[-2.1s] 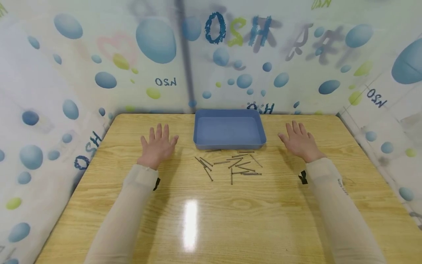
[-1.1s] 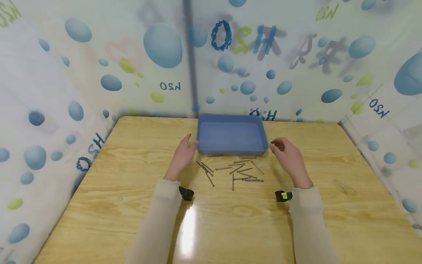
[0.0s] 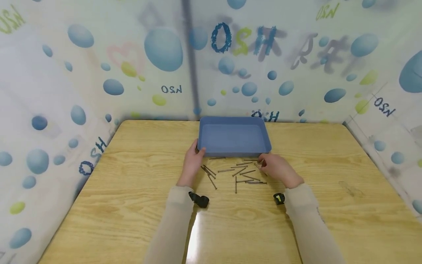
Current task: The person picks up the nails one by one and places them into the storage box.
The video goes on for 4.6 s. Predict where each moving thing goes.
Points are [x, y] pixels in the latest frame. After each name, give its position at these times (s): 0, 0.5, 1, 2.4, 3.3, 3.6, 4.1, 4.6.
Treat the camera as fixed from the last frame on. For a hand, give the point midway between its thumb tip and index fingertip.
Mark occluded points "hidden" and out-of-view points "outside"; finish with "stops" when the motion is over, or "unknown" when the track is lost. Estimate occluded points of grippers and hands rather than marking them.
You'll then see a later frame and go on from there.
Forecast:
dark metal nail: [261, 169] [257, 167] hidden [263, 160] [261, 145] [260, 144] [254, 142] [253, 143]
right hand: [256, 165] [255, 166] [257, 170] [263, 154] [260, 147] [256, 146] [251, 145] [248, 148]

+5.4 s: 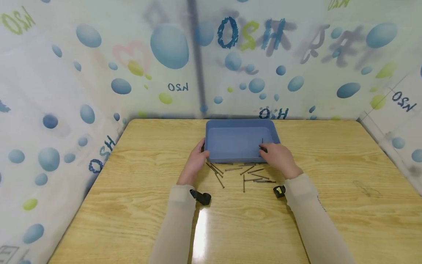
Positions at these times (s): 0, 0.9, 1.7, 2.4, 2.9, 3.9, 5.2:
right hand: [256, 149] [254, 151] [253, 149] [254, 143] [254, 154] [256, 158] [259, 169]

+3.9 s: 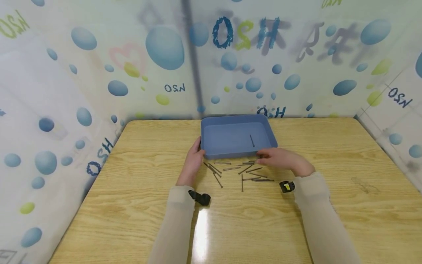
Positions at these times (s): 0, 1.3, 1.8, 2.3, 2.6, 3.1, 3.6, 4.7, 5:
dark metal nail: [249, 163] [252, 166] [254, 163] [252, 156] [252, 156] [252, 150] [256, 140] [259, 141] [258, 144]
right hand: [253, 157] [256, 168] [258, 166] [252, 155] [250, 153] [250, 146] [254, 140] [255, 145] [254, 148]

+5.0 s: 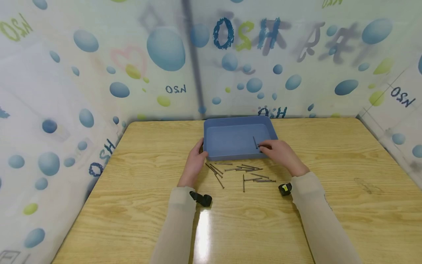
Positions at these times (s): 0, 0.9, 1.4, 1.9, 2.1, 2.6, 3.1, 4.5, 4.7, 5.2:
right hand: [256, 148] [257, 153] [257, 151] [258, 152] [259, 152] [259, 153] [258, 153] [258, 145] [259, 153] [256, 161]

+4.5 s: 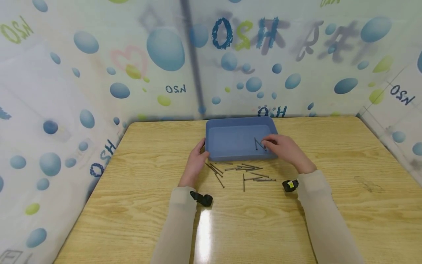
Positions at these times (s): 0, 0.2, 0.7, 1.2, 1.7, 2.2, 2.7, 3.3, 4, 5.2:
dark metal nail: hidden hidden [249, 166] [249, 166] [249, 166] [249, 166] [246, 168] [244, 170] [242, 170] [236, 155]
right hand: [258, 144] [258, 152] [256, 160] [251, 163] [250, 166] [244, 173] unknown

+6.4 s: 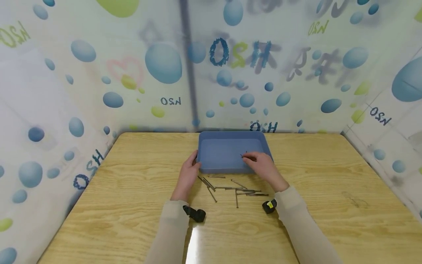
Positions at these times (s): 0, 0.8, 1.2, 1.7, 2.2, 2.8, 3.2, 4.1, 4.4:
right hand: [239, 158] [239, 167] [239, 166] [240, 167] [240, 167] [240, 165] [240, 163] [233, 177] [232, 180]

